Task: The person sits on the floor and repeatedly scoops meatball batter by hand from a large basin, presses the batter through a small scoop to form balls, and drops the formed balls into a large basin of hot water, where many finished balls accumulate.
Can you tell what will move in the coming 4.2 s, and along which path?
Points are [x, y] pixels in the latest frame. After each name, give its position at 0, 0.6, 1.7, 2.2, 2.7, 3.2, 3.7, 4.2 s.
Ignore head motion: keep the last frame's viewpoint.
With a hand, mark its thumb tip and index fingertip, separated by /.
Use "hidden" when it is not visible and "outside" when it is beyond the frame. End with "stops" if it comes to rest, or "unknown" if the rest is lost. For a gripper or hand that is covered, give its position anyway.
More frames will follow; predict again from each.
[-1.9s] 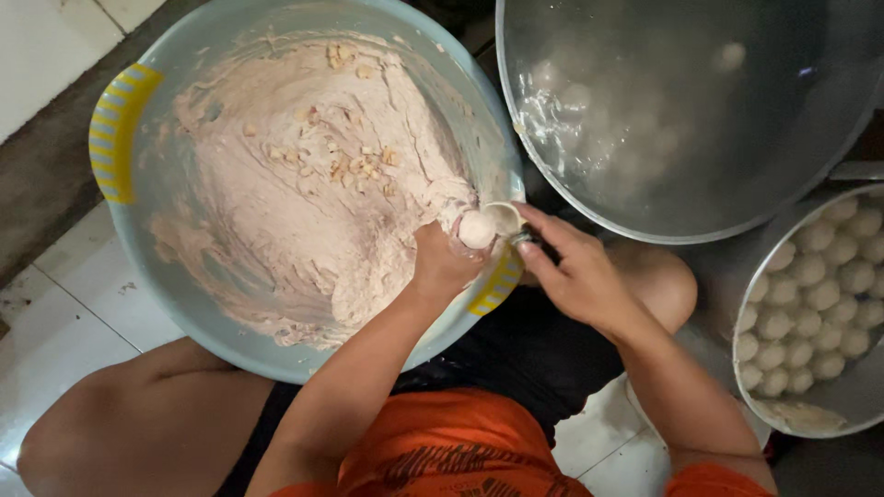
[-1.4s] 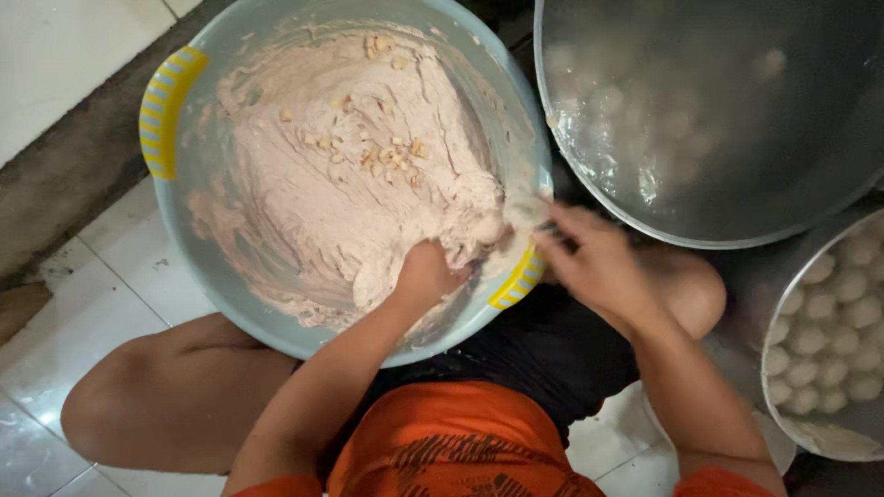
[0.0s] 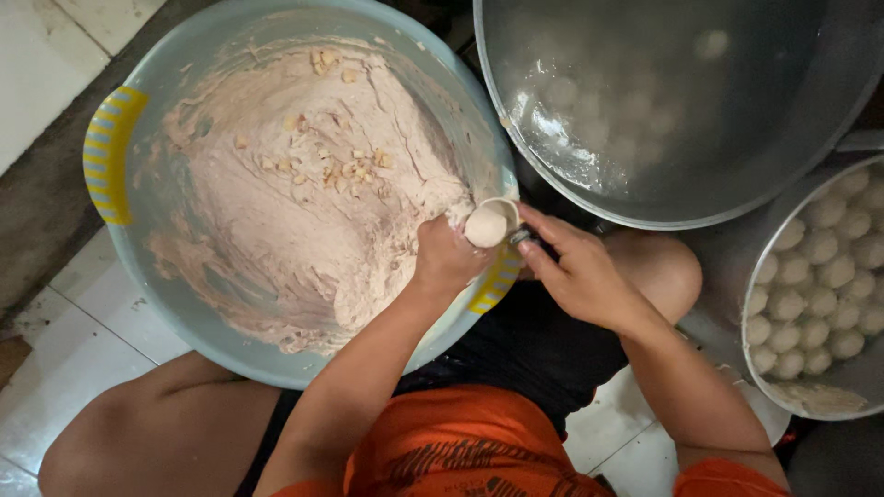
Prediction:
small scoop with dark handle: [506, 224] [601, 159] [492, 239] [584, 155] [670, 90] [531, 199] [497, 226] [521, 206]
pale meatball: [485, 226] [592, 142] hidden hidden hidden hidden hidden hidden
pale meatball: hidden hidden [477, 232] [582, 135] hidden hidden hidden hidden
pale meatball: hidden hidden hidden hidden hidden [452, 220] [471, 227] [509, 194]
left hand: [500, 230]/[490, 224] [451, 248]/[435, 253] [487, 246]/[483, 230] [452, 244]/[438, 240] [448, 195]/[428, 204] [479, 228]/[465, 215] [486, 226]/[473, 216] [455, 260]/[438, 242]
right hand: [524, 249]/[514, 207] [608, 178]/[601, 140] [509, 265]/[502, 215] [595, 173]/[580, 144] [671, 124]/[684, 86] [545, 226]/[542, 204] [511, 252]/[502, 202] [537, 217]/[516, 200]

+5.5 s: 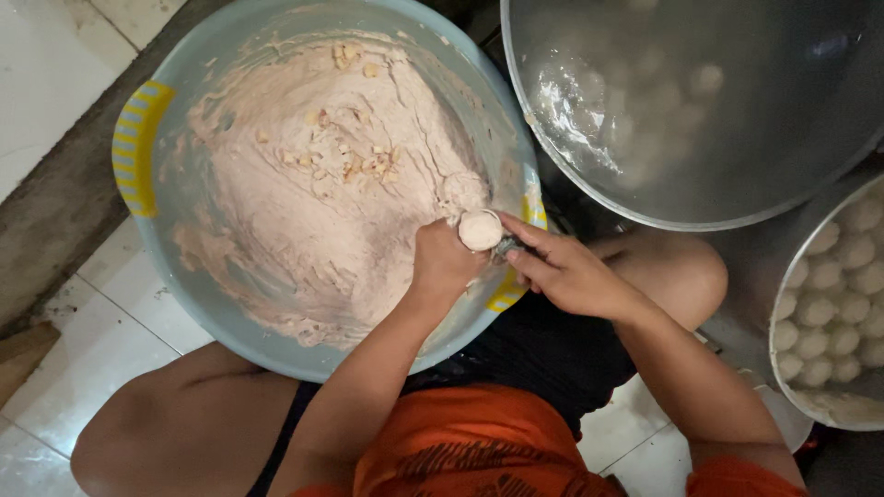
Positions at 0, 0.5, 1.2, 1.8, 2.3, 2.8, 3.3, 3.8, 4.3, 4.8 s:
small scoop with dark handle: [495, 239] [598, 108] [454, 315] [548, 227] [532, 232] [524, 234] [490, 259] [593, 138] [638, 52] [494, 212]
pale meatball: [479, 231] [592, 86] hidden hidden hidden hidden hidden hidden hidden hidden
pale meatball: hidden hidden hidden hidden hidden [451, 242] [471, 249] [584, 114] [641, 3] hidden
left hand: [491, 233]/[487, 225] [422, 239]/[404, 237] [393, 230]/[381, 232] [388, 228]/[375, 229] [369, 203]/[357, 202] [474, 246]/[456, 240] [488, 273]/[456, 251] [423, 224]/[392, 238] [452, 210]/[448, 235] [487, 231]/[476, 214]
right hand: [513, 257]/[497, 213] [599, 125]/[592, 94] [524, 407]/[534, 264] [518, 352]/[572, 235] [517, 291]/[551, 209] [537, 254]/[531, 238] [496, 273]/[477, 253] [606, 148]/[578, 122] [650, 75]/[658, 32] [510, 240]/[500, 181]

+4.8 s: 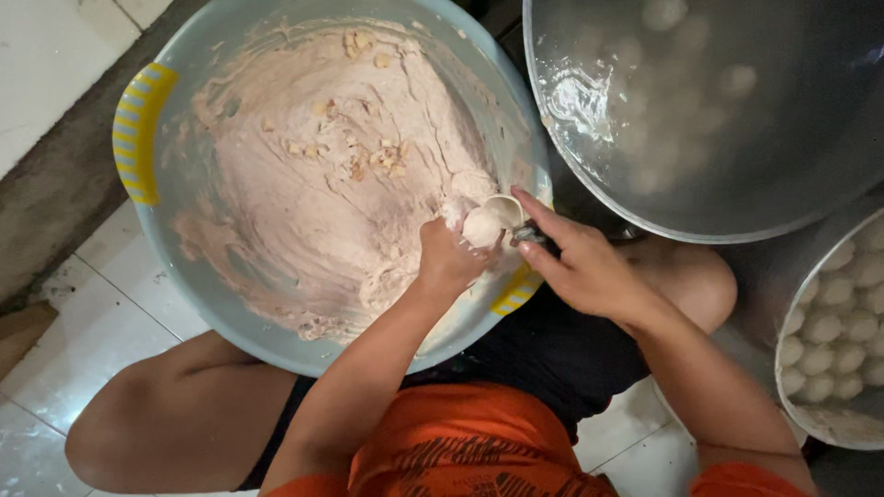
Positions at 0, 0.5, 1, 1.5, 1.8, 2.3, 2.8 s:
small scoop with dark handle: [510, 220] [511, 238] [640, 76] [691, 71] [521, 212] [531, 209] [666, 26]
pale meatball: [481, 228] [492, 224] [628, 55] hidden hidden hidden hidden
pale meatball: hidden hidden hidden [469, 207] [491, 221] [519, 192] hidden
left hand: [498, 234]/[488, 217] [489, 255]/[451, 233] [450, 177]/[426, 193] [494, 211]/[482, 203] [509, 224]/[500, 216] [487, 242]/[461, 228] [415, 173]/[393, 177]
right hand: [524, 249]/[518, 188] [516, 252]/[495, 211] [635, 93]/[632, 57] [685, 120]/[709, 63] [535, 242]/[532, 192] [546, 216]/[527, 194] [664, 63]/[676, 31]

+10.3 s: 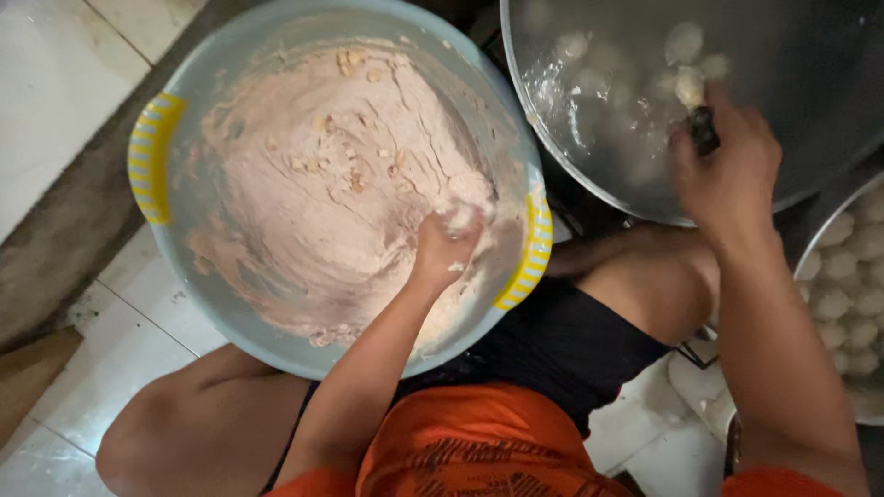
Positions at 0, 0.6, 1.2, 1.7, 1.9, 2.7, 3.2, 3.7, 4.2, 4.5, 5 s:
small scoop with dark handle: [693, 101] [510, 244] [642, 132] [610, 163] [537, 216] [590, 150] [663, 37] [515, 206] [532, 202] [659, 63] [625, 104]
pale meatball: hidden [495, 237] [628, 121] hidden hidden hidden hidden hidden hidden hidden hidden
pale meatball: hidden hidden hidden hidden [479, 229] [582, 128] hidden hidden hidden hidden hidden
pale meatball: hidden hidden hidden hidden hidden hidden hidden [489, 217] [516, 191] [645, 41] hidden
left hand: [482, 222]/[471, 221] [511, 243]/[494, 231] [449, 212]/[425, 219] [476, 217]/[473, 229] [501, 232]/[487, 226] [460, 249]/[428, 250] [462, 210]/[451, 204] [509, 216]/[492, 208] [476, 267]/[453, 257] [469, 233]/[454, 233] [500, 227]/[483, 209]
right hand: [678, 137]/[697, 98] [520, 254]/[507, 215] [642, 151]/[651, 103] [614, 194]/[623, 171] [555, 236]/[553, 213] [592, 164]/[577, 145] [667, 66]/[676, 43] [532, 232]/[523, 187] [546, 210]/[529, 176] [653, 78]/[655, 42] [632, 140]/[643, 108]

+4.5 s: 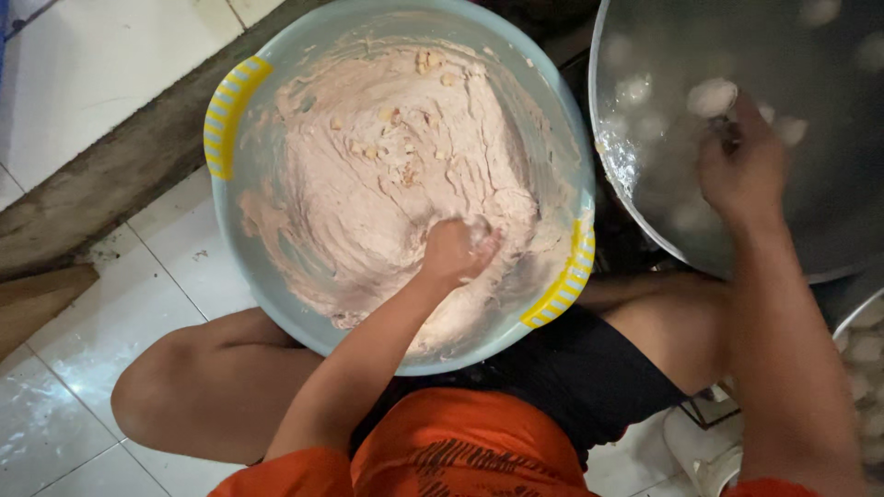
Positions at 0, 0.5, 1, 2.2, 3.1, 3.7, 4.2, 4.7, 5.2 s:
small scoop with dark handle: [721, 120] [684, 152] [566, 227] [751, 90] [569, 239] [722, 96] [558, 247] [705, 113] [726, 115]
pale meatball: hidden hidden hidden hidden hidden [515, 217] [542, 232] [700, 90] hidden
left hand: [500, 247]/[484, 245] [536, 246]/[522, 226] [541, 238]/[526, 219] [513, 198]/[491, 205] [545, 250]/[530, 223] [534, 220]/[527, 220] [547, 251]/[533, 235] [500, 222]/[467, 228] [525, 208]/[520, 207]
right hand: [712, 133]/[720, 100] [685, 186]/[702, 159] [585, 257]/[585, 222] [741, 129]/[760, 96] [583, 247]/[562, 222] [711, 136]/[720, 120] [568, 257]/[553, 221] [700, 126]/[704, 96] [710, 150]/[725, 130]

